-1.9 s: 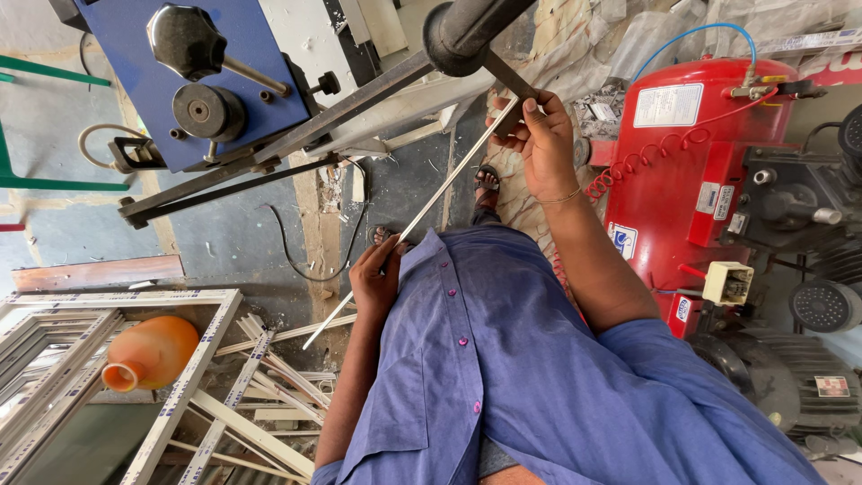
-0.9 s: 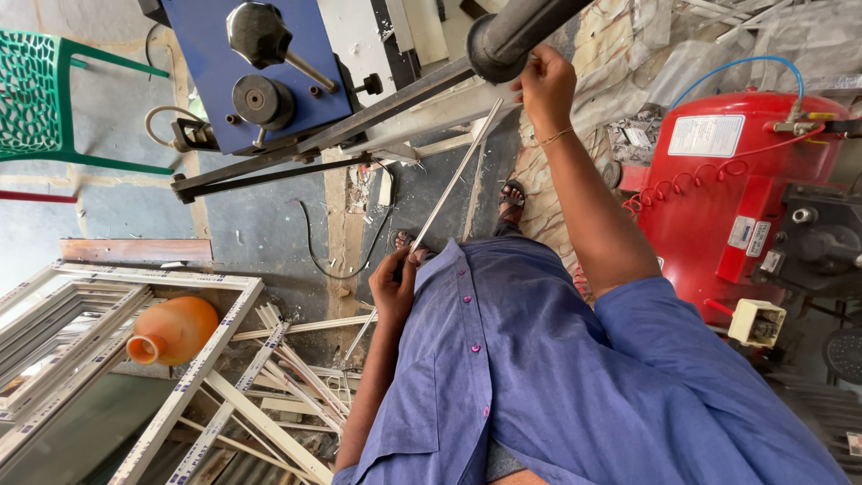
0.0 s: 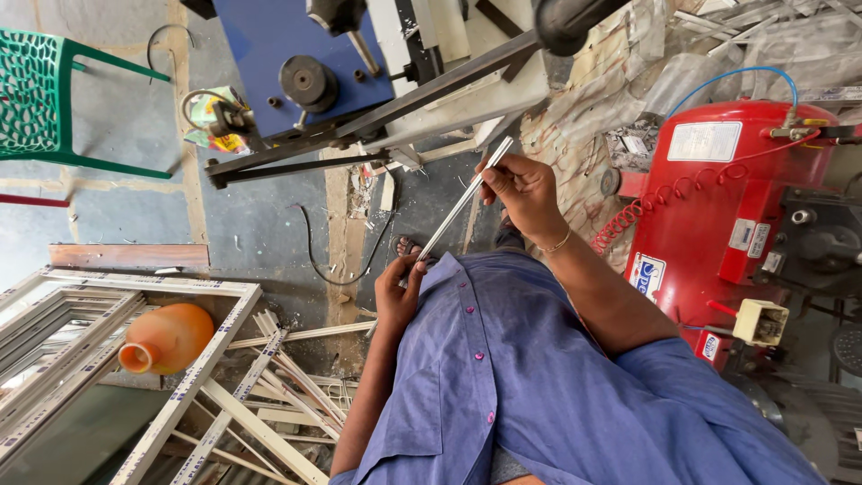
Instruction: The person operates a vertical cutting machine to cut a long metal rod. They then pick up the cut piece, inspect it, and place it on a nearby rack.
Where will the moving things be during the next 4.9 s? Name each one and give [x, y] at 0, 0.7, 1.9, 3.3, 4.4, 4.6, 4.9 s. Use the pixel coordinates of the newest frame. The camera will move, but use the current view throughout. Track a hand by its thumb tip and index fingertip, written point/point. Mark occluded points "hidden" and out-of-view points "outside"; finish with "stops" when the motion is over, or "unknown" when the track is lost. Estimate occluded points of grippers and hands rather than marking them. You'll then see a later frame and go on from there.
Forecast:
long thin white rod: [439, 234] [417, 250] [416, 239] [394, 244] [422, 241] [418, 235] [424, 229]
left hand: [421, 263]/[419, 258] [409, 263]/[407, 251] [413, 250]/[413, 237] [384, 235]/[382, 233] [232, 242]/[243, 239] [222, 244]/[235, 239] [244, 236]/[255, 231]
right hand: [486, 174]/[479, 170] [448, 228]/[449, 220] [414, 236]/[411, 231] [404, 258]/[398, 216] [444, 252]/[443, 239] [448, 242]/[452, 229] [458, 240]/[457, 224]

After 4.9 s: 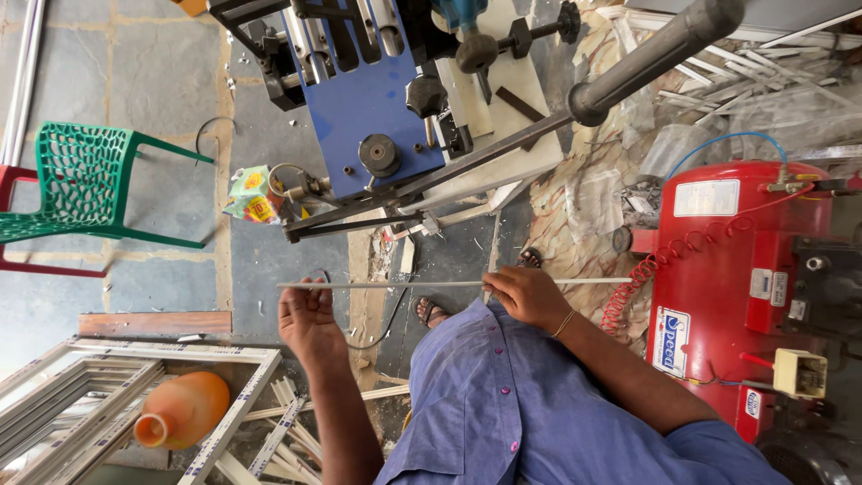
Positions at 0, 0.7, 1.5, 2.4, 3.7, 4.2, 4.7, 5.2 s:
long thin white rod: [455, 283] [458, 283] [492, 284] [490, 282] [471, 280] [467, 285] [468, 287] [482, 288]
left hand: [288, 293]/[298, 288] [308, 284]/[314, 276] [389, 277]/[398, 279] [418, 280]/[423, 281] [422, 276]/[427, 279] [384, 276]/[396, 275] [380, 275]/[395, 281] [392, 276]/[411, 271]
right hand: [488, 293]/[486, 277] [511, 291]/[512, 283] [532, 296]/[534, 288] [532, 288]/[535, 278] [518, 286]/[519, 277] [520, 292]/[523, 284] [522, 297]/[525, 288] [521, 298]/[526, 291]

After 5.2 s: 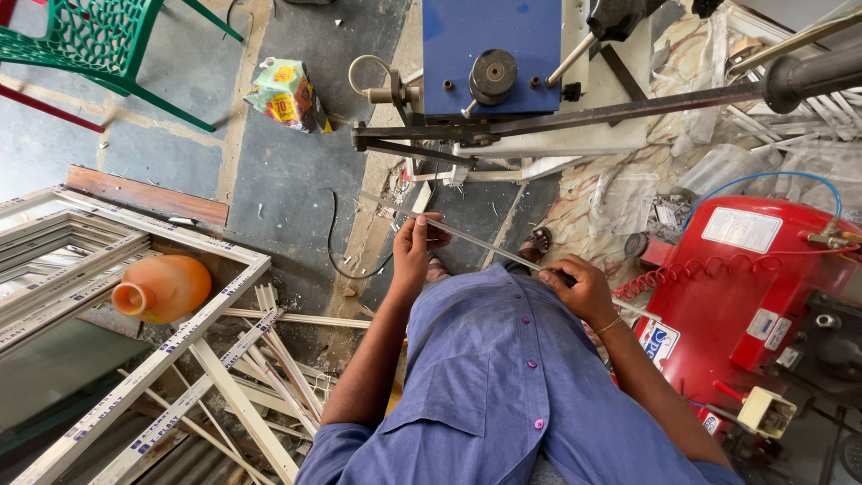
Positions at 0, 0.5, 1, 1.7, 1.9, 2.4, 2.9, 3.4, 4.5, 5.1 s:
long thin white rod: [506, 255] [506, 256] [512, 259] [505, 257] [505, 257] [501, 256] [570, 295] [540, 272] [606, 253] [567, 214]
left hand: [420, 217]/[439, 217] [418, 215]/[434, 215] [436, 220]/[446, 219] [491, 247]/[498, 246] [485, 241]/[491, 234] [477, 230]/[490, 234] [457, 237]/[464, 252] [430, 228]/[438, 239] [472, 202]/[480, 214] [539, 166]/[536, 160]
right hand: [542, 275]/[547, 270] [544, 272]/[547, 268] [538, 274]/[539, 267] [517, 270]/[521, 268] [515, 267]/[522, 269] [497, 258]/[498, 251] [483, 264]/[486, 254] [505, 261]/[508, 260] [577, 251]/[570, 246] [623, 272]/[621, 277]

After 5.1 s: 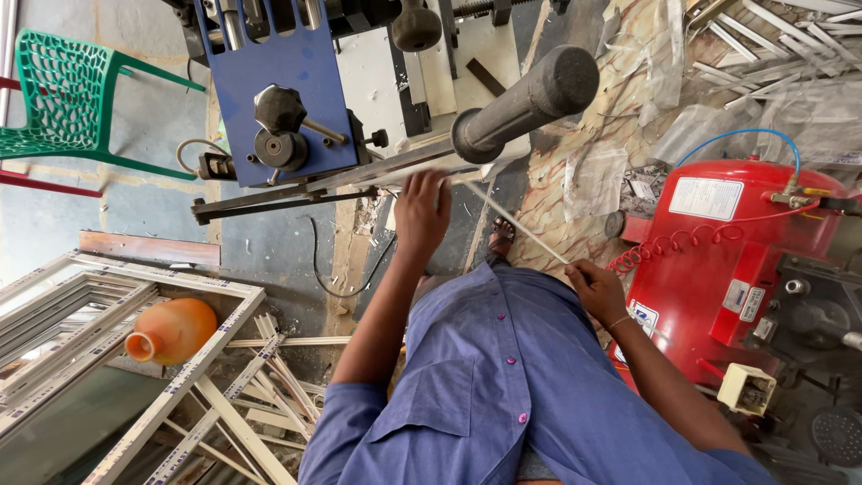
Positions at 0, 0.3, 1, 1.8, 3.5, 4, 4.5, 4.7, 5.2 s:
long thin white rod: [505, 216] [515, 196] [513, 194] [485, 223] [476, 151] [461, 148] [457, 156] stops
left hand: [445, 182]/[443, 176] [439, 160]/[451, 138] [426, 170]/[410, 141] [500, 220]/[504, 229] outside/[422, 456] unknown
right hand: [566, 267]/[569, 271] [573, 271]/[573, 278] [553, 264]/[551, 260] [497, 242]/[502, 231] [484, 166]/[495, 173] [481, 173]/[490, 181] [477, 179]/[485, 185] [479, 180]/[485, 184] [490, 179]/[496, 186]

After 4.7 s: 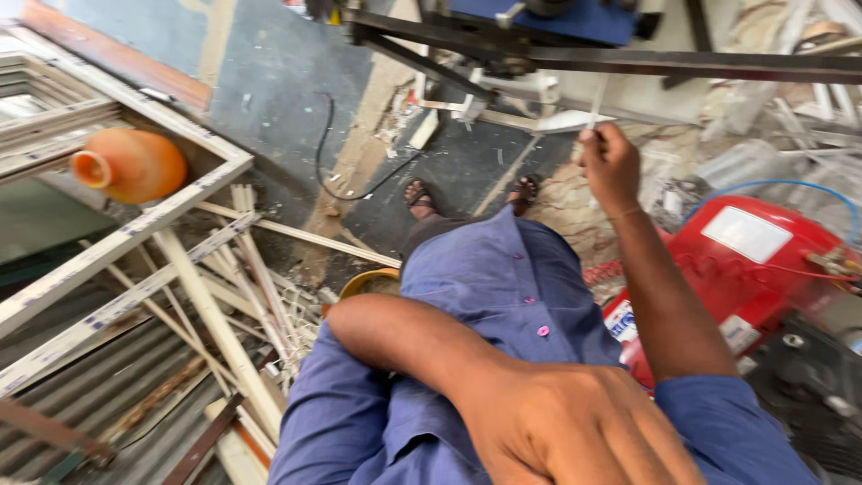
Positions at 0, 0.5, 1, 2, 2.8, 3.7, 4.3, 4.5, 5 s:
long thin white rod: [597, 101] [600, 99] [595, 104] [636, 77] [597, 133] [632, 96] [649, 62] [643, 93] [621, 142]
machine lever with black grip: [795, 67] [795, 67] [795, 67] [795, 67] [801, 80] [812, 80] [828, 76] [831, 79] [781, 85]
left hand: outside/[556, 458] outside outside [424, 203]/[407, 200] [521, 209]/[517, 214] [559, 159]/[553, 150] [575, 115]/[570, 113] [566, 156]/[561, 152] [566, 231]/[561, 231]
right hand: [584, 133]/[585, 140] [593, 136]/[592, 147] [579, 139]/[581, 148] outside outside outside outside outside outside

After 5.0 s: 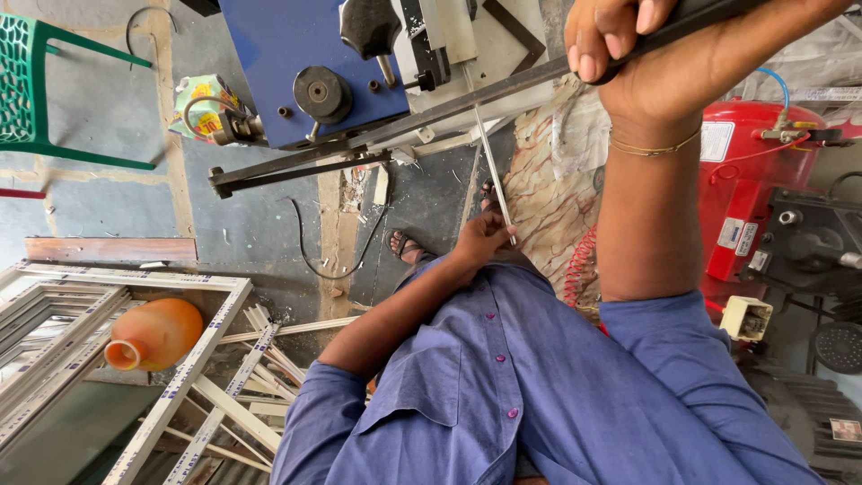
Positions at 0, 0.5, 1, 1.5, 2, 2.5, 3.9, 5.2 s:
long thin white rod: [486, 151] [477, 126] [470, 98] [480, 138] [479, 138] [481, 130] [493, 175] [482, 193]
left hand: [518, 223]/[516, 225] [496, 185]/[500, 188] [478, 140]/[481, 143] [495, 204]/[495, 209] [494, 207]/[491, 210] [470, 182]/[467, 172] [465, 103]/[466, 73] [478, 147]/[472, 105]
right hand: outside/[648, 37] outside/[646, 37] outside/[632, 49] outside/[632, 42] [529, 84]/[540, 66] [471, 172]/[472, 169] [502, 227]/[499, 228] [508, 251]/[496, 254]

